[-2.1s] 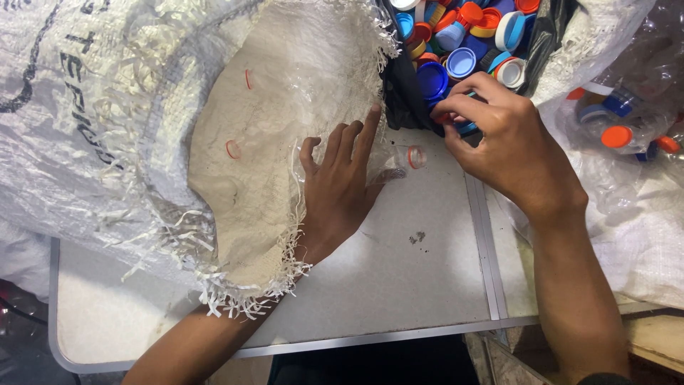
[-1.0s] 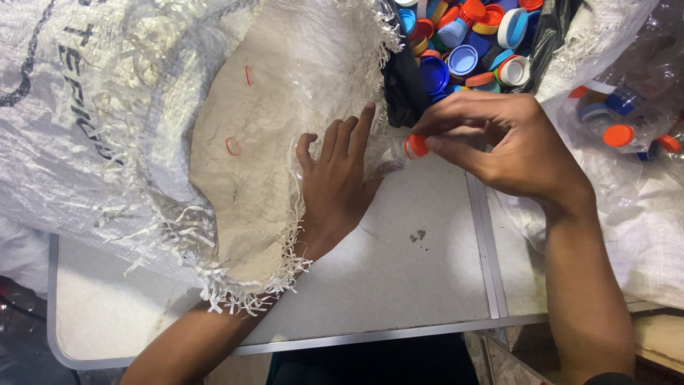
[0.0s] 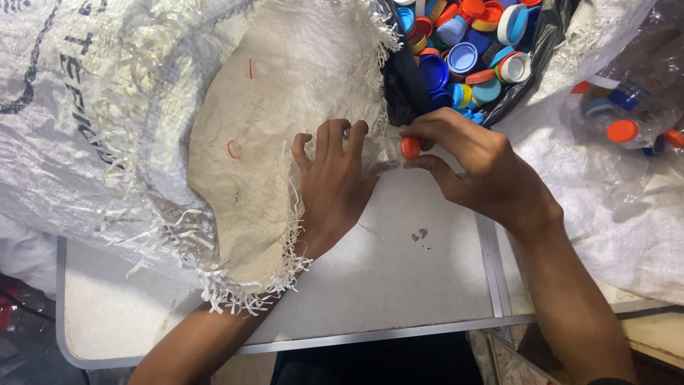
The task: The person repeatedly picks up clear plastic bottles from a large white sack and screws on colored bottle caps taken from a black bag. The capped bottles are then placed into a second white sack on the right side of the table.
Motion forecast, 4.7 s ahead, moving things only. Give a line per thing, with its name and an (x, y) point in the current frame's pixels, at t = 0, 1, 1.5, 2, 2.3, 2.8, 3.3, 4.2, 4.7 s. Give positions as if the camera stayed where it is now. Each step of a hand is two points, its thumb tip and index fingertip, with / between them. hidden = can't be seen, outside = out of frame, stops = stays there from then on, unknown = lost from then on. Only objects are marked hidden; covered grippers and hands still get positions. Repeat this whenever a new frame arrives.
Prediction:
clear plastic bottle: (367, 154) (371, 158) (421, 133) hidden hidden hidden hidden hidden hidden
clear plastic bottle: (273, 145) (273, 145) (273, 145) (273, 145) (273, 145) (273, 145) (276, 151) (405, 153) (376, 166)
orange bottle cap: (410, 148) (450, 142) (471, 139) hidden hidden hidden hidden hidden hidden
left hand: (380, 176)/(364, 125) (364, 170)/(367, 131) (401, 172)/(382, 132) (407, 178)/(402, 138) (405, 180)/(407, 142) (388, 169)/(381, 127) (306, 160)/(306, 101) (426, 223)/(441, 218) (385, 177)/(375, 132)
right hand: (415, 162)/(409, 133) (406, 150)/(417, 166) (457, 140)/(469, 120) unknown

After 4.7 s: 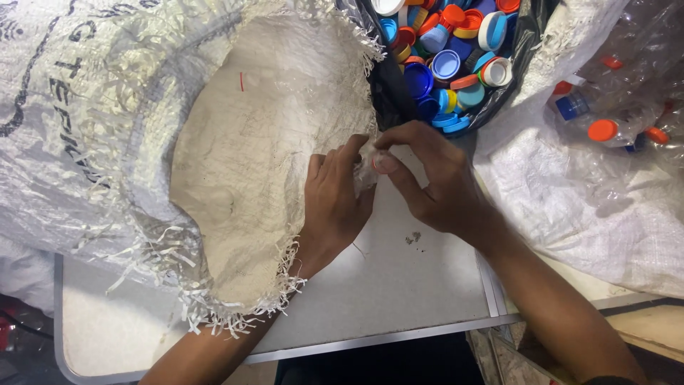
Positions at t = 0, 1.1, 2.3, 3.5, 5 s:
orange bottle cap: hidden hidden (477, 27) (392, 146) hidden
yellow bottle cap: hidden hidden (468, 28) (456, 47) (456, 47)
left hand: (373, 181)/(360, 137) (379, 168)/(357, 132) (379, 166)/(359, 131) (374, 170)/(377, 125) (384, 186)/(390, 160)
right hand: (387, 159)/(388, 139) (519, 95)/(512, 72) (476, 60)/(486, 50) (402, 155)/(395, 127) (400, 164)/(414, 169)

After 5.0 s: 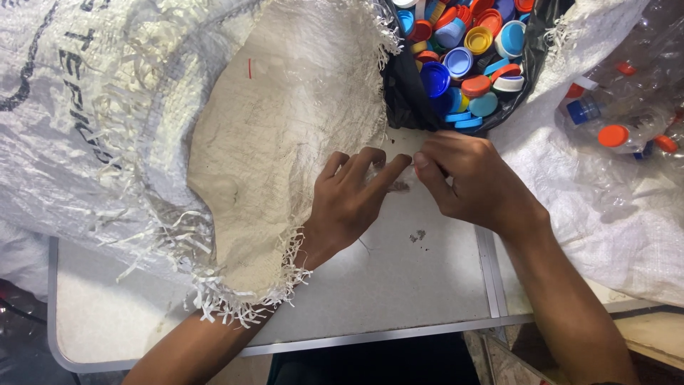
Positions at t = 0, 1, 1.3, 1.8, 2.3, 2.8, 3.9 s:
clear plastic bottle: (295, 71) (295, 71) (295, 71) (295, 71) (290, 122) (357, 157) (369, 146)
left hand: (396, 181)/(405, 155) (394, 168)/(381, 124) (391, 167)/(384, 127) (349, 147)/(317, 116) (321, 129)/(282, 105) (370, 166)/(343, 129) (377, 166)/(363, 123)
right hand: (415, 159)/(429, 166) outside (671, 58)/outside (341, 128)/(330, 90) (326, 156)/(322, 112) (468, 60)/(474, 17) (467, 57)/(475, 36)

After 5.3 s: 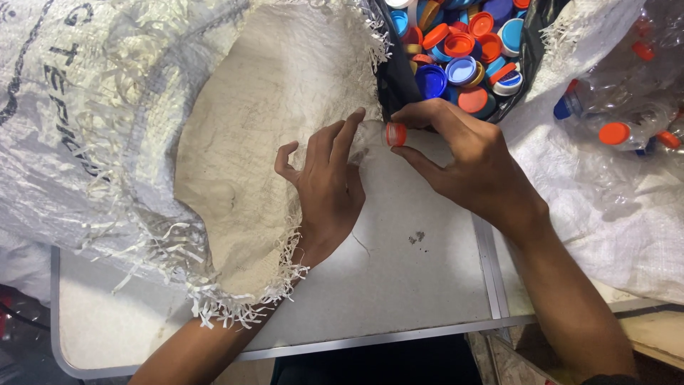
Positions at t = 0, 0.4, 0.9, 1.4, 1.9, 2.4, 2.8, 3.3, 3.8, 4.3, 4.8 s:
clear plastic bottle: (355, 144) (354, 146) (356, 151) (355, 154) (353, 152) (350, 154) (353, 156) (354, 158) (354, 158) (354, 159) (360, 164)
orange bottle cap: (397, 134) (394, 137) (404, 143) (401, 151) (397, 142) (392, 144) (400, 144) (399, 146) (401, 146) (404, 153) (410, 162)
left hand: (342, 172)/(360, 112) (345, 169)/(360, 113) (346, 168)/(368, 118) (349, 160)/(370, 124) (348, 172)/(362, 127) (348, 170)/(355, 131) (359, 173)/(361, 137) (365, 173)/(362, 137) (369, 174)/(365, 138) (361, 178)/(364, 137) (355, 165)/(370, 140)
right hand: (398, 150)/(404, 116) (396, 151)/(399, 121) (400, 140)/(411, 141) (405, 133)/(410, 161) (398, 142)/(408, 137) (392, 149)/(401, 136) (386, 152)/(408, 144) (406, 152)/(401, 138) (406, 158)/(407, 135) (398, 165)/(403, 142) (413, 133)/(419, 170)

